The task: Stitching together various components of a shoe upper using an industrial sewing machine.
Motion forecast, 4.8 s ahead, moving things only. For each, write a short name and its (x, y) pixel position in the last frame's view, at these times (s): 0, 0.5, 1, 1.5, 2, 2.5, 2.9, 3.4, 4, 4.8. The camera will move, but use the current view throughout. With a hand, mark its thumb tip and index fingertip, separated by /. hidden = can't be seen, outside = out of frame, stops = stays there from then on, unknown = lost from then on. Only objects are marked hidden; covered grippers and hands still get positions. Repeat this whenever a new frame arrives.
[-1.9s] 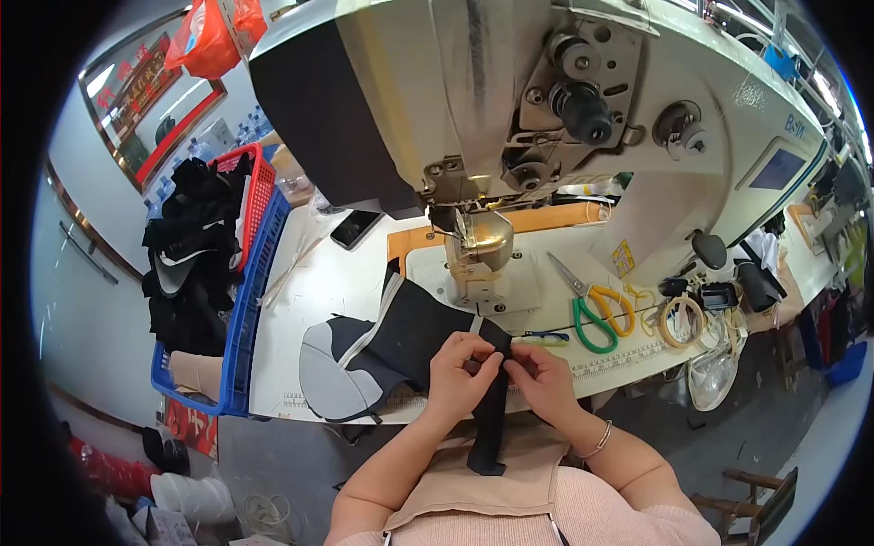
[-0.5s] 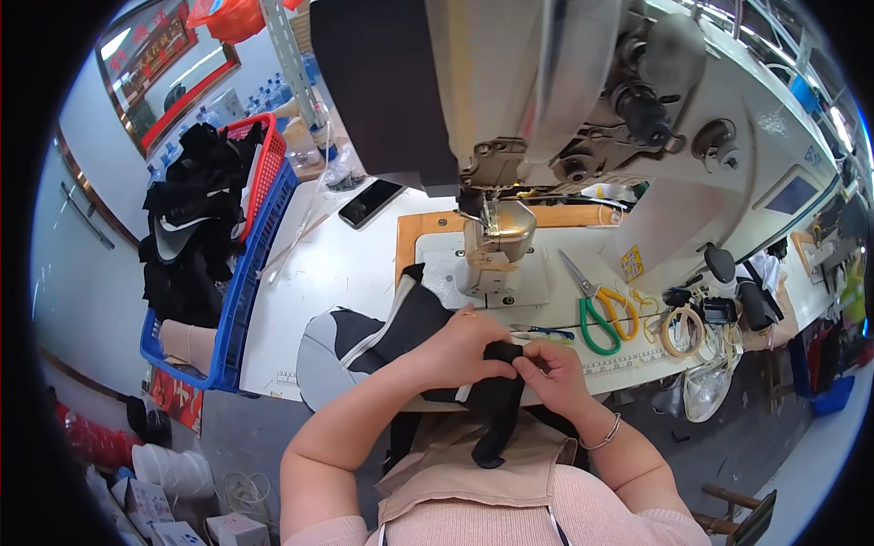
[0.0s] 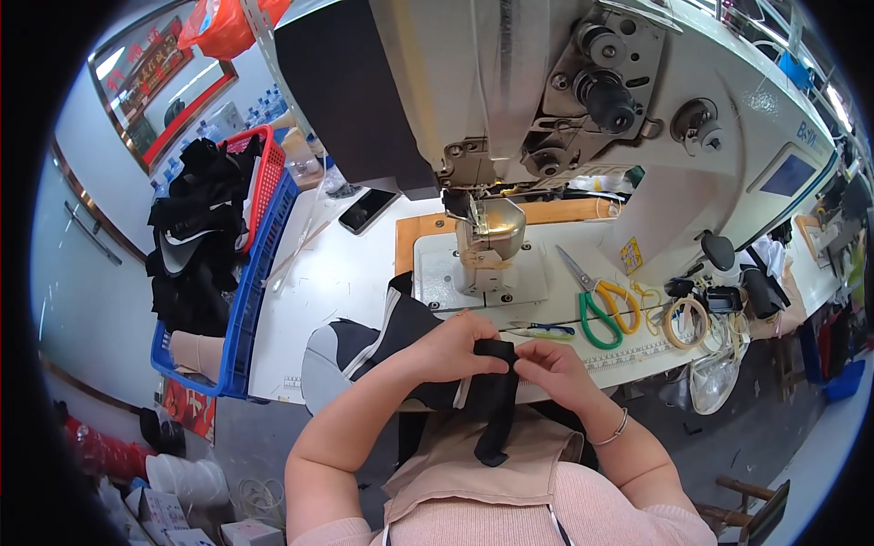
black shoe upper with grey seam tape: (404, 339) (416, 353) (432, 381) (364, 382) (381, 394) (389, 408) (391, 414) (394, 418) (394, 414) (382, 415)
green and yellow handled scissors: (597, 298) (597, 298) (597, 298) (589, 303) (483, 383) (440, 375) (441, 376) (446, 379) (505, 359) (615, 311)
left hand: (502, 370)/(491, 353) (494, 369)/(488, 352) (475, 341)/(470, 336) (356, 321)/(361, 321) (355, 344)/(359, 334) (361, 361)/(367, 350) (365, 363)/(371, 352) (369, 365)/(374, 355) (366, 365)/(370, 355) (400, 368)/(397, 358)
right hand: (521, 359)/(511, 357) (511, 364)/(507, 357) (517, 343)/(517, 325) (608, 323)/(603, 291) (487, 404)/(489, 373) (454, 402)/(441, 368) (455, 401)/(438, 373) (461, 404)/(444, 375) (517, 384)/(507, 355) (415, 375)/(421, 362)

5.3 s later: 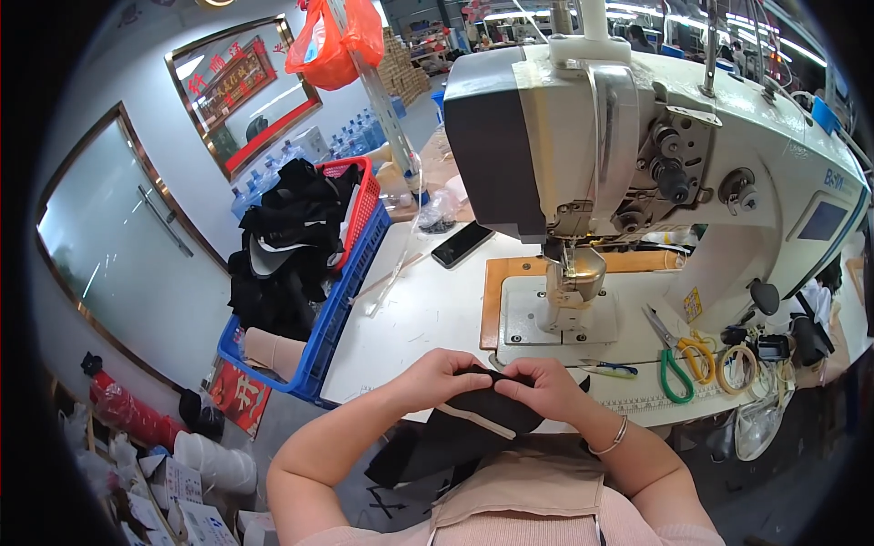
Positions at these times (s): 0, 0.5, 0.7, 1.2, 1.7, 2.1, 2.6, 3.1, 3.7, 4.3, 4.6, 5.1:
black shoe upper with grey seam tape: (462, 426) (479, 392) (469, 404) (476, 416) (485, 391) (488, 394) (484, 421) (479, 428) (480, 433) (494, 415) (504, 412) (509, 413)
green and yellow handled scissors: (675, 352) (675, 352) (675, 352) (675, 352) (675, 352) (675, 352) (675, 352) (675, 352) (675, 352) (675, 352) (676, 353) (684, 368)
left hand: (487, 379)/(488, 383) (410, 398)/(411, 381) (432, 391)/(425, 375) (433, 389)/(439, 382) (443, 395)/(438, 383) (445, 395)/(435, 383) (444, 391)/(440, 378) (448, 395)/(450, 390) (446, 401)/(451, 396) (441, 405)/(447, 398) (452, 396)/(457, 392) (453, 391)/(457, 386)
right hand: (499, 389)/(502, 386) (561, 333)/(560, 335) (548, 344)/(557, 324) (457, 385)/(456, 374) (456, 403)/(462, 396) (455, 396)/(462, 394) (458, 388)/(467, 371) (463, 399)/(451, 392) (462, 408)/(464, 396) (551, 346)/(553, 338) (676, 380)/(683, 361) (696, 398)/(701, 365)

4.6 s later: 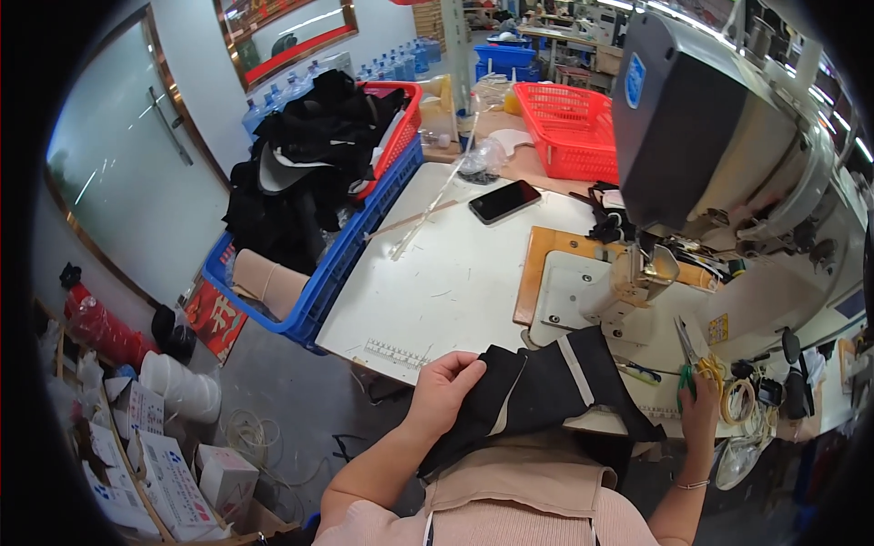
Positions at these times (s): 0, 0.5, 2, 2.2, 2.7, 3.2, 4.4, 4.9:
black shoe upper with grey seam tape: (535, 393) (541, 396) (544, 397) (540, 399) (554, 398) (503, 396) (414, 301) (418, 234)
green and yellow handled scissors: (692, 369) (701, 387) (552, 393) (628, 381) (692, 368) stops
left hand: (482, 366)/(486, 362) (484, 360)/(489, 355) (494, 381)/(498, 368) (486, 377)/(492, 369) (504, 388)/(501, 382) (456, 362)/(448, 364) (500, 314)/(505, 293) (406, 208)/(406, 195)
right hand: (686, 395)/(696, 378) (703, 418)/(716, 388) (550, 426)/(572, 390) (605, 410)/(636, 387) (665, 384)/(683, 360) (556, 391)/(576, 344) (520, 350)/(530, 299) (497, 225)/(492, 212)

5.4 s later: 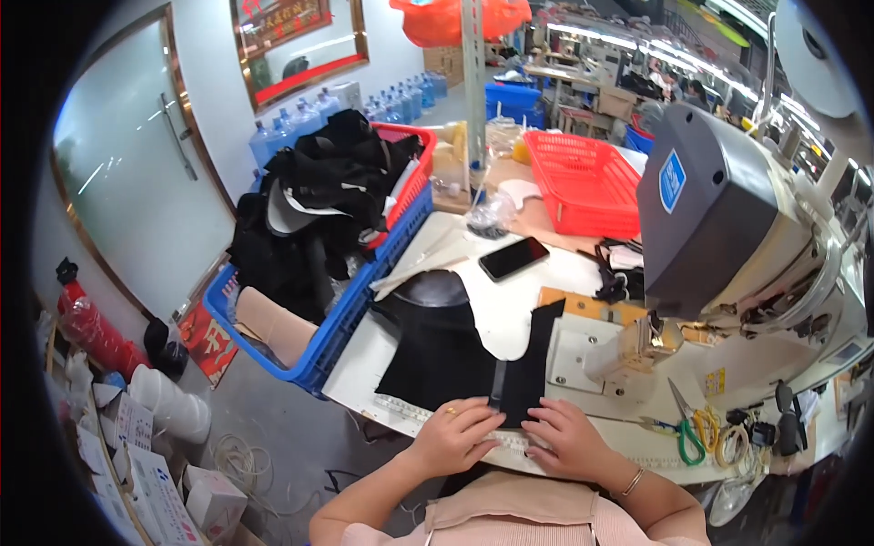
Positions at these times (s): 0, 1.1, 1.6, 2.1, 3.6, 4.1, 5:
black shoe upper with grey seam tape: (453, 358) (470, 381) stops
pile of black shoe uppers: (328, 180) (328, 180) (328, 180) (328, 180) (371, 205) (341, 221) (343, 207)
left hand: (496, 440)/(500, 417) (423, 397)/(405, 353) (382, 365)/(376, 350) (363, 380)/(369, 372) (335, 163)/(335, 147) (307, 231)/(320, 218) (351, 200)/(349, 189)
right hand: (534, 447)/(531, 426) (555, 399)/(566, 365) (589, 449)/(594, 435) (576, 445)/(580, 434) (427, 231)/(440, 226) (328, 202)/(343, 188) (304, 225)/(312, 192)

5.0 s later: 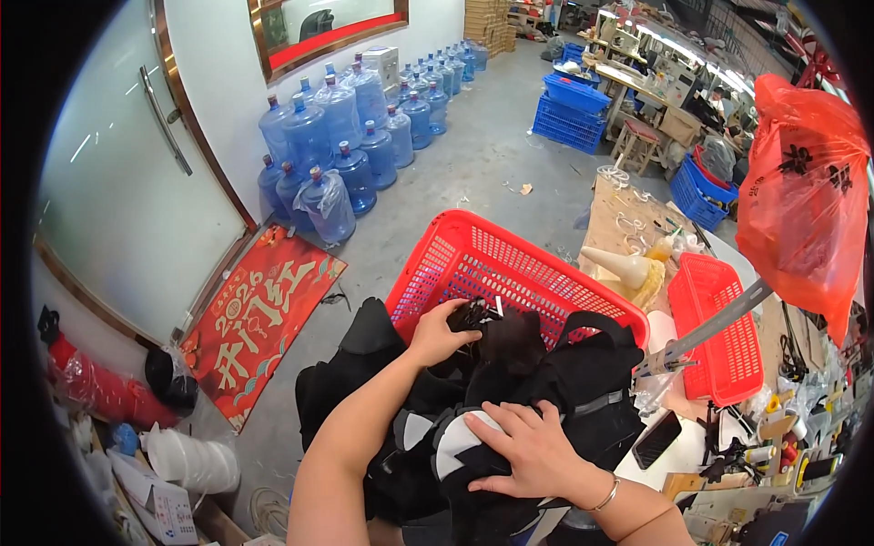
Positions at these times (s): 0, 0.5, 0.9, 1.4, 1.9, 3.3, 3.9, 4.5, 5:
stack of black leather pieces: (475, 321) (371, 269) (527, 533) (630, 516) (634, 513) outside outside outside outside
pile of black shoe uppers: (512, 416) (493, 426) stops
left hand: (477, 336)/(462, 302) (306, 254)/(336, 227) (515, 539)/(524, 479) outside/(589, 513) outside/(623, 521) outside outside outside outside
right hand: (478, 482)/(474, 418) (489, 425)/(504, 352) outside/(584, 488) outside/(662, 498) outside/(658, 536) outside (732, 517)/(733, 515) outside outside

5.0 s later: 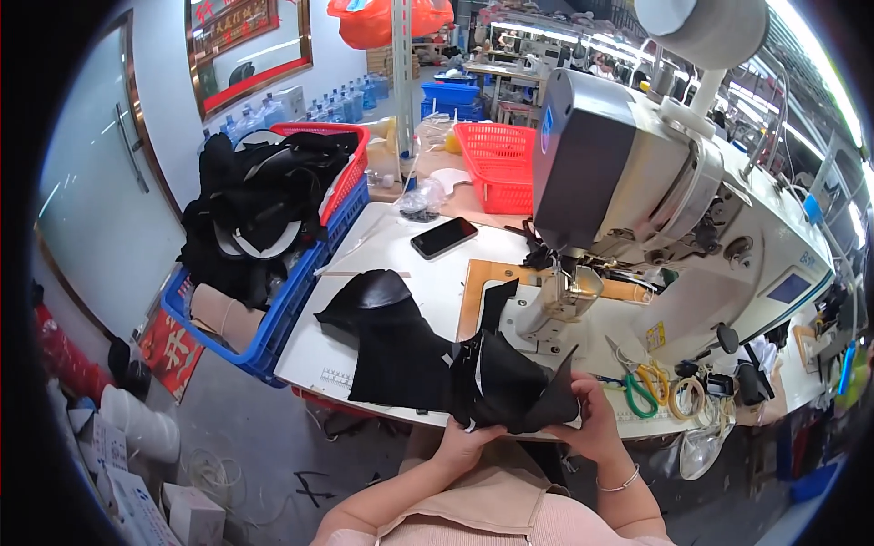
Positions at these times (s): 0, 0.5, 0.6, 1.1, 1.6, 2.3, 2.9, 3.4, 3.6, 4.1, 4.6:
stack of black leather pieces: (512, 386) (512, 402) (509, 398) (466, 402) (462, 405) (463, 402) (475, 409) (462, 407) stops
left hand: (502, 433)/(491, 400) (501, 443)/(487, 389) (495, 446)/(481, 388) (442, 454)/(407, 361) (444, 451)/(411, 378) (391, 396)/(405, 376) (406, 408)/(404, 399) (428, 442)/(401, 394) (437, 445)/(403, 395) (438, 447)/(420, 423) (431, 449)/(409, 441)
right hand: (543, 433)/(567, 390) (539, 441)/(556, 381) (533, 446)/(548, 383) (486, 445)/(477, 417) (495, 451)/(512, 397) (498, 442)/(496, 415) (594, 405)/(625, 367) (477, 451)/(480, 421) (483, 448)/(483, 433) (477, 454)/(470, 411) (482, 453)/(477, 433)

